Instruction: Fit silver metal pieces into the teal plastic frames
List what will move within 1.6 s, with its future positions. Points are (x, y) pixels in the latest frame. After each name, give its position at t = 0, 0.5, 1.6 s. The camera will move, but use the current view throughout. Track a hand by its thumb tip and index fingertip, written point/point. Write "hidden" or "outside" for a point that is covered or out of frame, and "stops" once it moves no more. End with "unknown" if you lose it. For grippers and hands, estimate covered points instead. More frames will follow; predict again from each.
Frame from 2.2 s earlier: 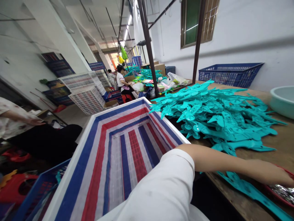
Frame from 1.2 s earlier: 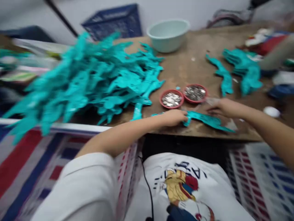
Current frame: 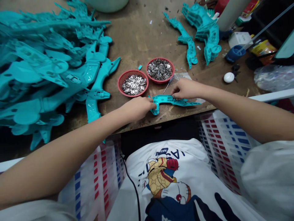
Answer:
left hand: (147, 108)/(153, 112) (155, 96)/(154, 93) (162, 97)/(156, 92)
right hand: (175, 95)/(171, 98) (173, 97)/(171, 99) (161, 96)/(156, 98)

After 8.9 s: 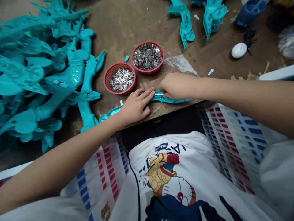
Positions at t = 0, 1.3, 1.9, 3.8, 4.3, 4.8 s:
thin metal tool: hidden (155, 81) (160, 84) stops
left hand: (147, 107)/(155, 92) (148, 107)/(155, 93) (148, 102)/(156, 96) (152, 108)/(154, 110) unknown
right hand: (162, 95)/(163, 94) (155, 91)/(153, 88) (160, 107)/(145, 86) outside outside unknown

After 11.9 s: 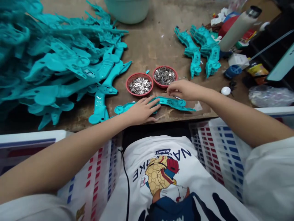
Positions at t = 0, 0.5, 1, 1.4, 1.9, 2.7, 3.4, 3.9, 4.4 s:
teal plastic frame: (157, 101) (157, 102) (158, 104) (155, 105) (158, 105) (159, 105) (157, 105) (159, 104) (155, 95)
thin metal tool: (177, 97) (172, 94) (168, 92) hidden hidden (168, 91) hidden hidden hidden
left hand: (156, 118)/(161, 106) (153, 115)/(158, 110) (157, 119)/(160, 106) (155, 118)/(157, 102) (155, 118)/(161, 103) (157, 117)/(161, 103) (157, 116)/(160, 103) (157, 115)/(160, 103) (156, 106)/(164, 91)
right hand: (170, 96)/(168, 99) (167, 100)/(166, 103) (173, 96)/(172, 95) (172, 106)/(171, 106) (167, 106)/(167, 104) (165, 97)/(164, 97) (172, 98)/(171, 97) (166, 105)/(163, 101) (176, 105)/(161, 89)

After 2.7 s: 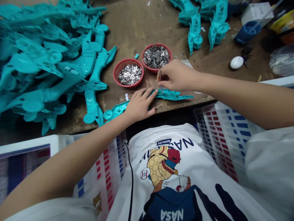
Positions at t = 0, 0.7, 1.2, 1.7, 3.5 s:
teal plastic frame: (154, 94) (153, 94) (154, 94) (144, 83) hidden
left hand: (154, 108)/(157, 91) (153, 107)/(155, 92) (154, 106)/(156, 92) (147, 97)/(154, 76) outside
right hand: (158, 84)/(158, 83) (167, 84)/(167, 83) (162, 93)/(158, 89) (171, 92)/(151, 75) (161, 69)/(155, 66)

